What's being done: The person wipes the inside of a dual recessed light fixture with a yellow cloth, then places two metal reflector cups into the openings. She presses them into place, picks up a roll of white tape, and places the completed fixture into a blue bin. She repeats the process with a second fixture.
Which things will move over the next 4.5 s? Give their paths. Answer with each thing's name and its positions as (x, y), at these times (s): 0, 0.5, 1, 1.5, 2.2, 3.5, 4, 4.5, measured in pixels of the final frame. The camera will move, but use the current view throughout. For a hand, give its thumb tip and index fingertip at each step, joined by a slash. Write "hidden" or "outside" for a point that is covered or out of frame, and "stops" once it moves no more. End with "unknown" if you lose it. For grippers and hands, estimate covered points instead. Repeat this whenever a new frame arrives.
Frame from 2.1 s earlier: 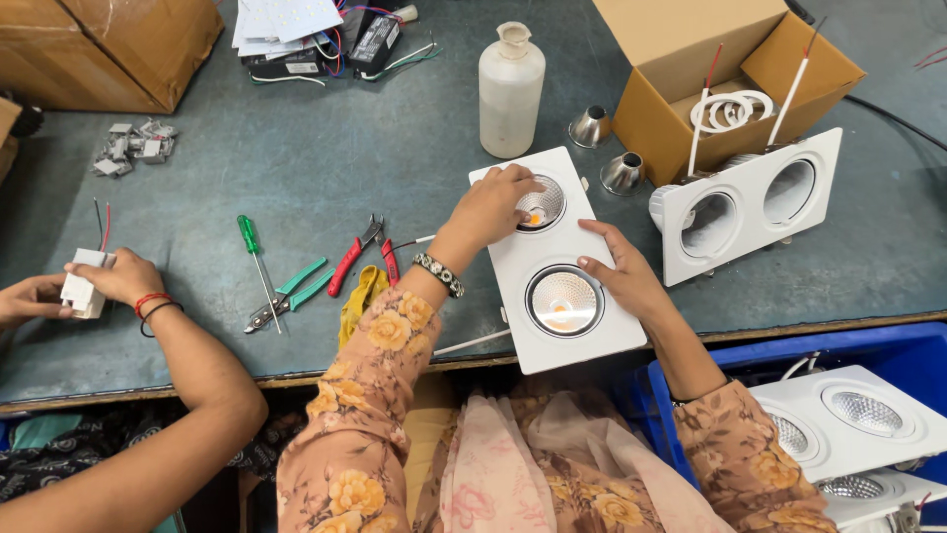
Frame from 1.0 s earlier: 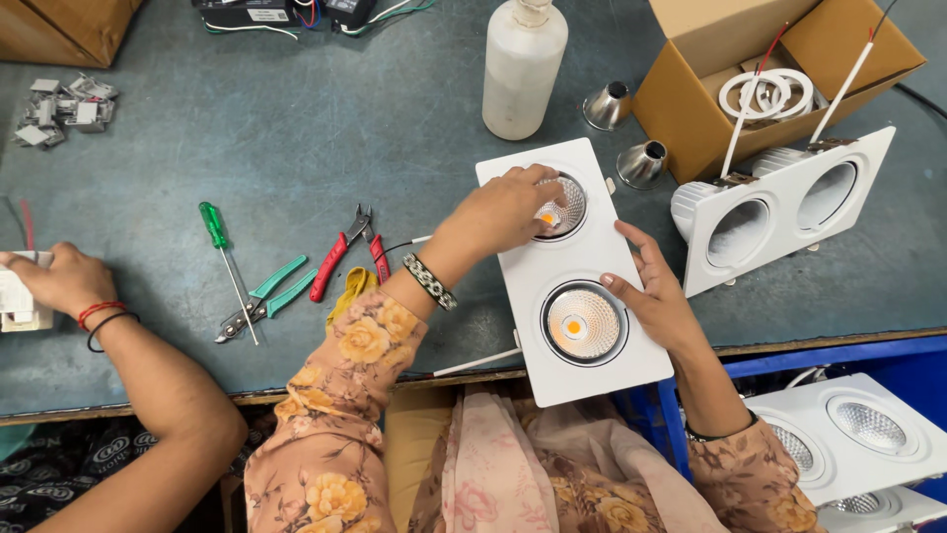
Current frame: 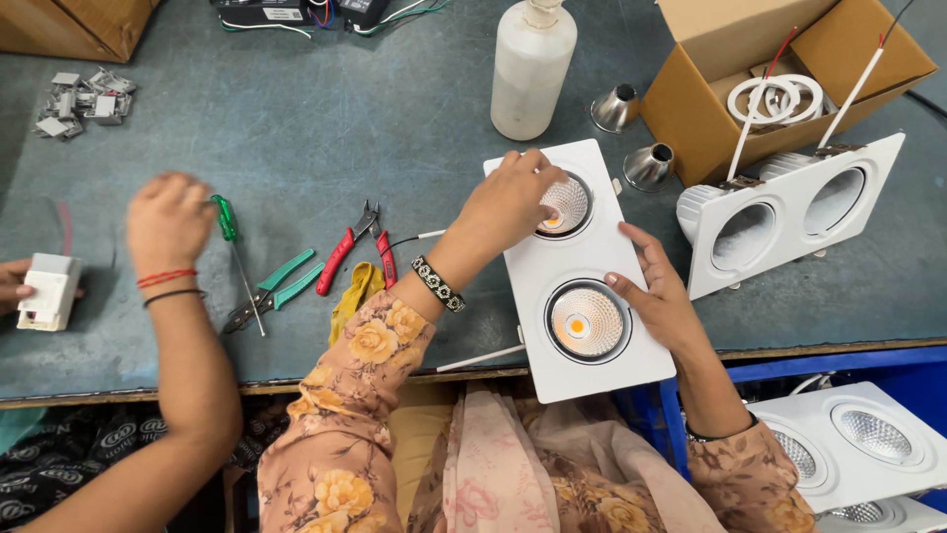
white dual recessed light fixture: (579, 271) (575, 268) (574, 269) (569, 254) (577, 241) (570, 262) (557, 272) (563, 261)
white plastic trim ring: hidden hidden hidden hidden (752, 84) (600, 204) (558, 265) (577, 264)
white plastic trim ring: hidden hidden hidden hidden (757, 82) (595, 188) (572, 231) (587, 229)
faceted silver reflector cup: (558, 203) (548, 201) (547, 202) (542, 192) stops
left hand: (551, 217)/(560, 174) (529, 189)/(514, 158) (538, 172)/(512, 158) (570, 199)/(555, 141) (574, 193)/(559, 151) (548, 199)/(540, 139) (515, 202)/(531, 174) (571, 281)/(592, 249)
right hand: (604, 278)/(616, 225) (552, 263)/(558, 222) (554, 263)/(569, 221) (768, 65)/(764, 65) (754, 128)/(783, 78) (651, 210)/(636, 192) (632, 276)/(656, 229) (618, 292)/(612, 268)

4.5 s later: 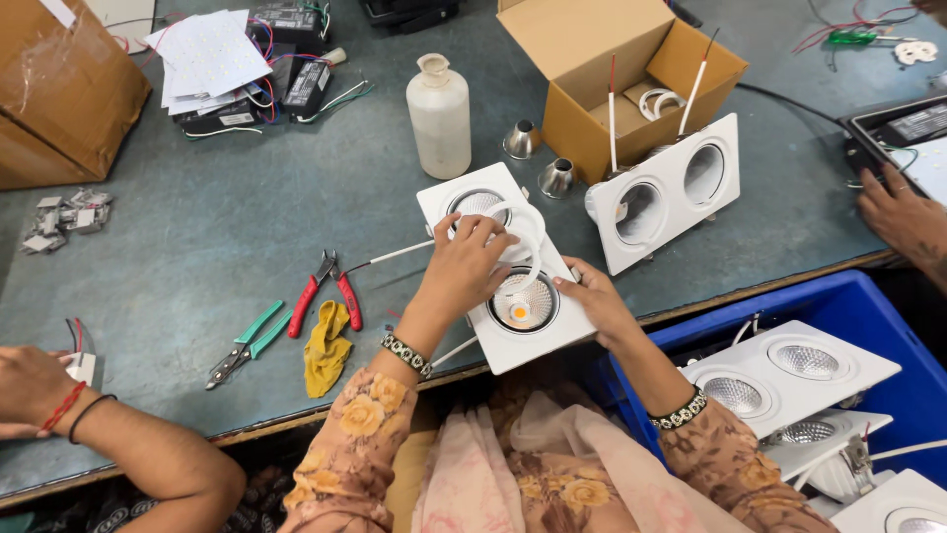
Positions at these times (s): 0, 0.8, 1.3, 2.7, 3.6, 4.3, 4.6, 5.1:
white plastic trim ring: (511, 261) (319, 274) (334, 287) (361, 315) (506, 304) stops
white plastic trim ring: (513, 232) (335, 257) (332, 282) (297, 289) stops
left hand: (508, 273)/(516, 243) (319, 261)/(319, 258) (318, 279)/(324, 264) (391, 339)/(355, 290) (525, 337)/(504, 270) (525, 328)/(504, 264) (517, 336)/(497, 271) (518, 336)/(502, 268)
right hand: (555, 282)/(548, 265) (553, 280)/(547, 265) (557, 282)/(550, 265) (560, 276)/(550, 264) (547, 291)/(541, 282) (542, 282)/(539, 275) (545, 286)/(539, 279) (545, 287)/(537, 283)

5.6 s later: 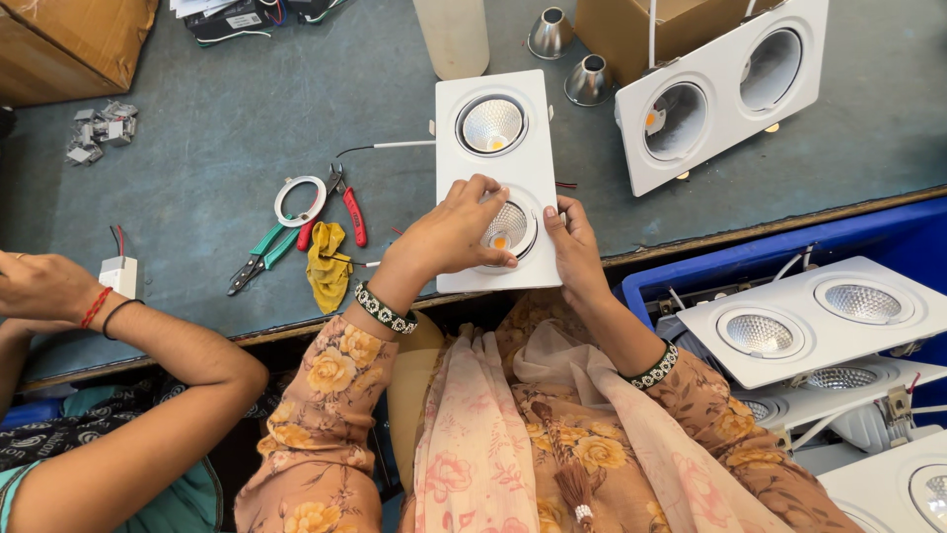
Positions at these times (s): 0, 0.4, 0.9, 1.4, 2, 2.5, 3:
white plastic trim ring: (300, 201) (300, 201) (300, 201) (300, 201) (300, 201) (285, 204) (360, 216)
left hand: (509, 268)/(502, 192) (519, 221)/(506, 177) (544, 200)/(498, 145) (541, 186)/(489, 118) (413, 157)/(382, 116) (293, 227)/(281, 215) (336, 193)/(341, 198)
right hand: (549, 207)/(542, 201) (551, 205)/(541, 202) (562, 202)/(540, 201) (573, 200)/(545, 196) (550, 206)/(539, 202) stops

